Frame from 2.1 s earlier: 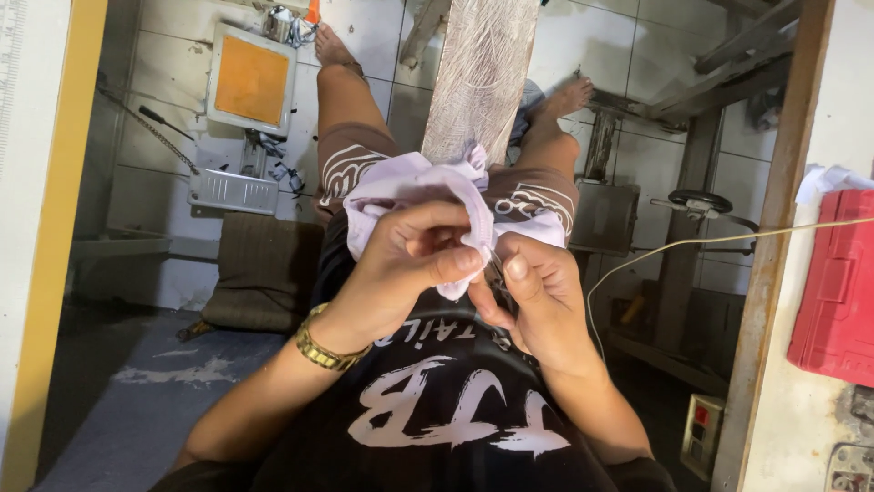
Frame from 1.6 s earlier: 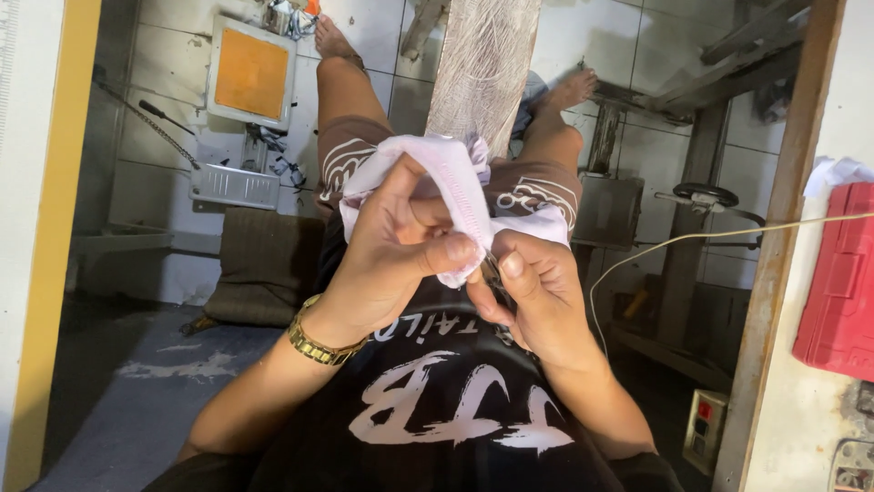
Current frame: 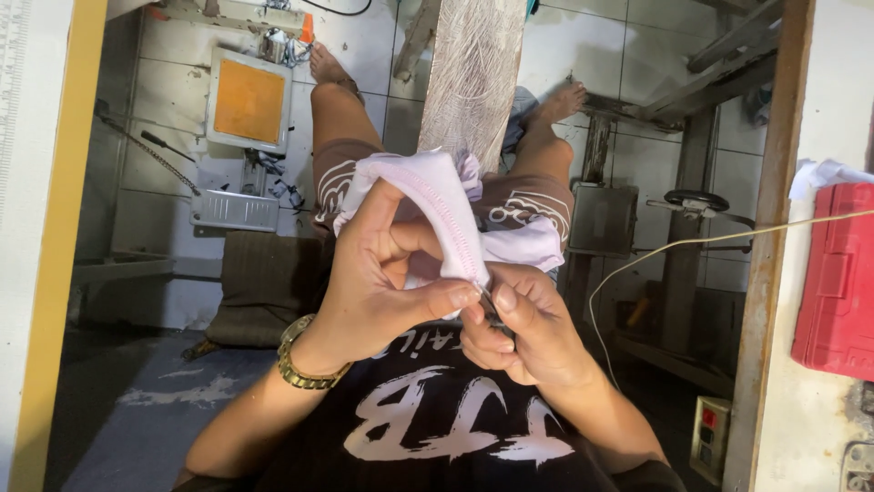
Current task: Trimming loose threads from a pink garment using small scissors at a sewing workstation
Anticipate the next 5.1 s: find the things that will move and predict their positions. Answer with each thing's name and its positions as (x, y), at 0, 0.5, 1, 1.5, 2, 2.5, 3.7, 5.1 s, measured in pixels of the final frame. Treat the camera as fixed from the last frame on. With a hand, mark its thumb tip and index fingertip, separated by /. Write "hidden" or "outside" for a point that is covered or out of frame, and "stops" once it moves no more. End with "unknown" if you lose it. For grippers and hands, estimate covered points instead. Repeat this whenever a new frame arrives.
left hand: (474, 291)/(447, 179) (472, 292)/(437, 172) (476, 301)/(444, 178) (479, 299)/(447, 189) (474, 292)/(449, 194) (481, 297)/(456, 209) (477, 300)/(455, 206) (474, 302)/(463, 231)
right hand: (502, 293)/(478, 321) (506, 295)/(473, 320) (507, 300)/(475, 322) (511, 290)/(478, 321) (502, 285)/(474, 320) (506, 283)/(479, 317) (514, 311)/(478, 326) (483, 302)/(486, 347)

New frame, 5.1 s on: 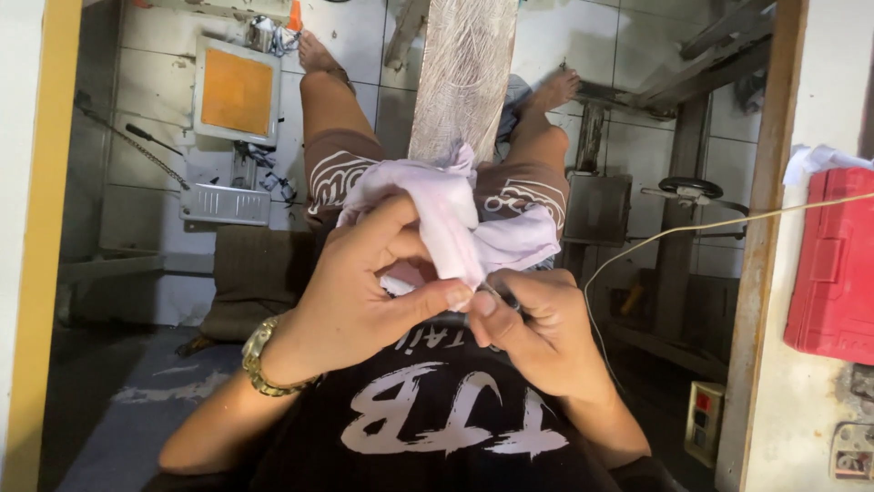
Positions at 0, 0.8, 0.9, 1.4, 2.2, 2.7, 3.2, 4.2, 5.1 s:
pale pink garment: (440, 212) (442, 214) (439, 214) (458, 216) (459, 210) (461, 197) (468, 206) (454, 205) (433, 195)
small black thread snips: (497, 295) (497, 313) (510, 308) (520, 304) (546, 293) (571, 271) (593, 266) (553, 275) (499, 281)
left hand: (469, 296)/(456, 224) (456, 306)/(448, 244) (453, 314)/(441, 281) (489, 290)/(488, 252) (486, 291)/(478, 208) (515, 306)/(499, 249) (498, 258)/(510, 254) (505, 273)/(503, 273) (441, 241)/(460, 241)
right hand: (478, 296)/(482, 341) (472, 308)/(487, 334) (485, 311)/(485, 333) (495, 311)/(497, 334) (517, 302)/(509, 312) (528, 278)/(526, 299) (555, 280)/(546, 281) (522, 292)/(520, 296) (442, 271)/(464, 290)

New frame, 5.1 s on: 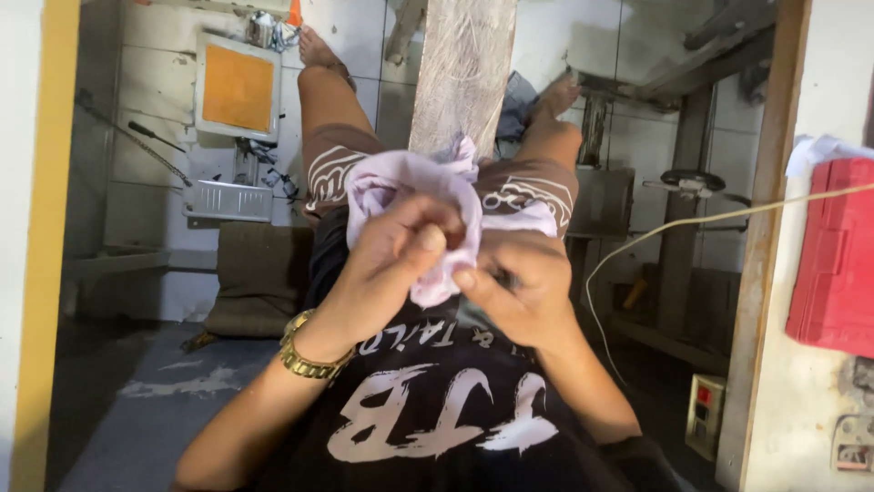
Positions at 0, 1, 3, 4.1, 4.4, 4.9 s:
pale pink garment: (437, 191) outside outside (377, 134) (378, 136) (393, 152)
small black thread snips: (503, 277) outside hidden (446, 231) (451, 230) (445, 238)
left hand: (445, 238)/(464, 237) outside unknown
right hand: (446, 267)/(468, 286) outside (460, 18)/outside (455, 211)/(413, 240) (467, 206)/(423, 241) (457, 213)/(419, 244)

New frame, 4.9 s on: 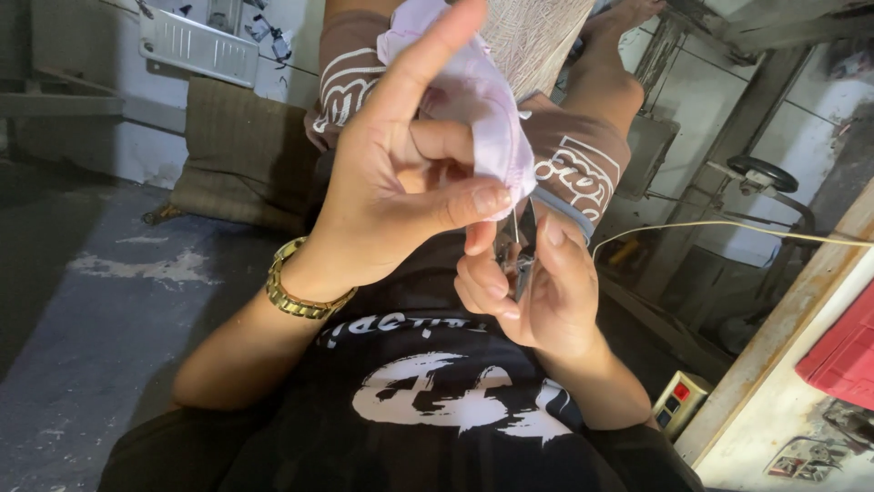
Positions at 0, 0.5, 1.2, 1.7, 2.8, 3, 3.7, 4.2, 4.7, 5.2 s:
pale pink garment: (478, 102) (474, 112) (475, 112) (470, 112) (471, 108) (475, 112) (487, 164) (421, 156) (371, 132) (379, 126)
small black thread snips: (520, 254) (526, 258) (523, 262) (518, 261) (517, 263) (519, 261) (539, 314) (529, 299) (514, 292) (520, 289)
left hand: (506, 198)/(469, 12) (507, 222)/(465, 18) (503, 233)/(454, 29) (509, 220)/(461, 31) (494, 208)/(461, 33) (499, 212)/(469, 42) (517, 280)/(462, 128) (482, 256)/(419, 258) (502, 280)/(471, 286) (509, 272)/(471, 288)
right hand: (549, 224)/(478, 250) (547, 234)/(485, 266) (545, 244)/(499, 283) (542, 244)/(483, 274) (539, 239)/(478, 265) (543, 239)/(484, 268) (565, 298)/(489, 322) (585, 261)/(475, 305) (549, 277)/(485, 316) (548, 274)/(460, 275)

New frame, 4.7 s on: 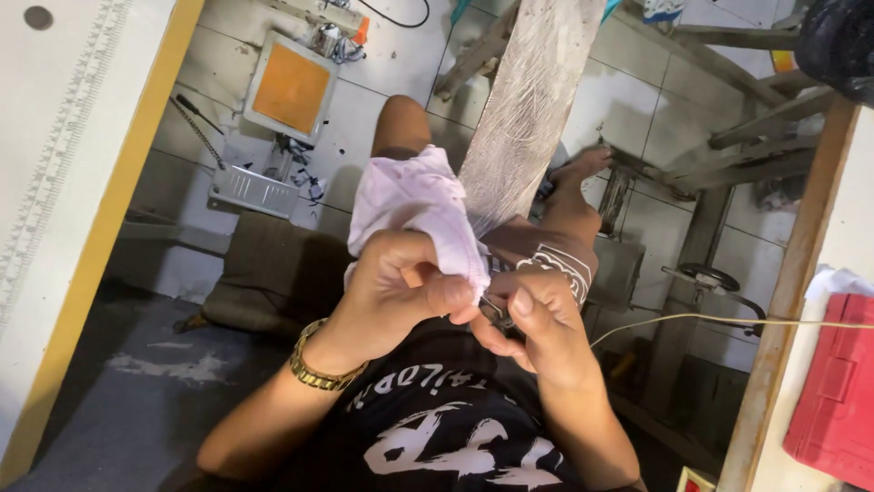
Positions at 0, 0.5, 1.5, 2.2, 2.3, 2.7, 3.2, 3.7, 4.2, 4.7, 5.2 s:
pale pink garment: (417, 212) (419, 211) (431, 210) (432, 206) (433, 206) (432, 209) (436, 211) (435, 208) (434, 210) stops
small black thread snips: (497, 310) (502, 316) (510, 310) (517, 310) (517, 309) (519, 317) (518, 325) (512, 324) (517, 324) (518, 324) (525, 325)
left hand: (486, 287)/(470, 301) (490, 286)/(470, 306) (494, 289)/(479, 306) (508, 276)/(496, 291) (507, 283)/(501, 289) (506, 299)/(499, 303) (510, 298)/(505, 296) (499, 307)/(496, 308) (503, 299)/(497, 315) (506, 307)/(500, 314) (510, 301)/(509, 309)
right hand: (514, 290)/(480, 337) (518, 302)/(462, 311) (533, 296)/(469, 314) (538, 290)/(488, 318) (536, 296)/(492, 322) (534, 308)/(494, 332) (531, 311)/(501, 340) (526, 309)/(491, 342) (532, 308)/(494, 340) (537, 304)/(490, 344) (543, 314)/(503, 351)

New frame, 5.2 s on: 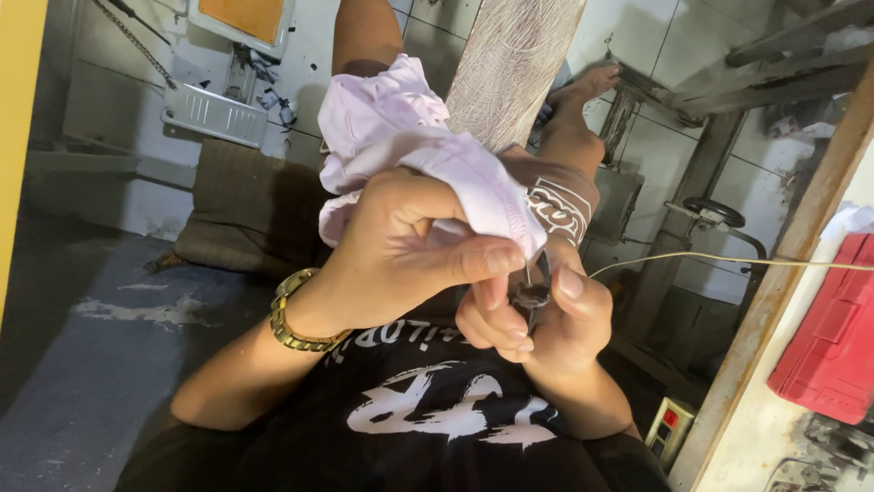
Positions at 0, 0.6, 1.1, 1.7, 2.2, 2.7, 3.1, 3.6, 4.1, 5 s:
pale pink garment: (414, 145) (420, 148) (421, 151) (425, 142) (430, 143) (436, 140) stops
left hand: (518, 262)/(515, 269) (508, 262)/(507, 253) (495, 257)/(488, 260) (496, 243)/(495, 234) (498, 259)/(499, 247) (503, 246)/(497, 240) (514, 250)/(507, 250) (508, 259)/(495, 250) (518, 264)/(499, 260) (515, 234)/(503, 239)
right hand: (557, 276)/(504, 315) (543, 258)/(496, 306) (549, 251)/(500, 292) (544, 257)/(480, 260) (547, 255)/(489, 277) (555, 274)/(487, 281) (565, 277)/(489, 287) (550, 270)/(488, 283) (559, 272)/(478, 285) (563, 243)/(492, 280)

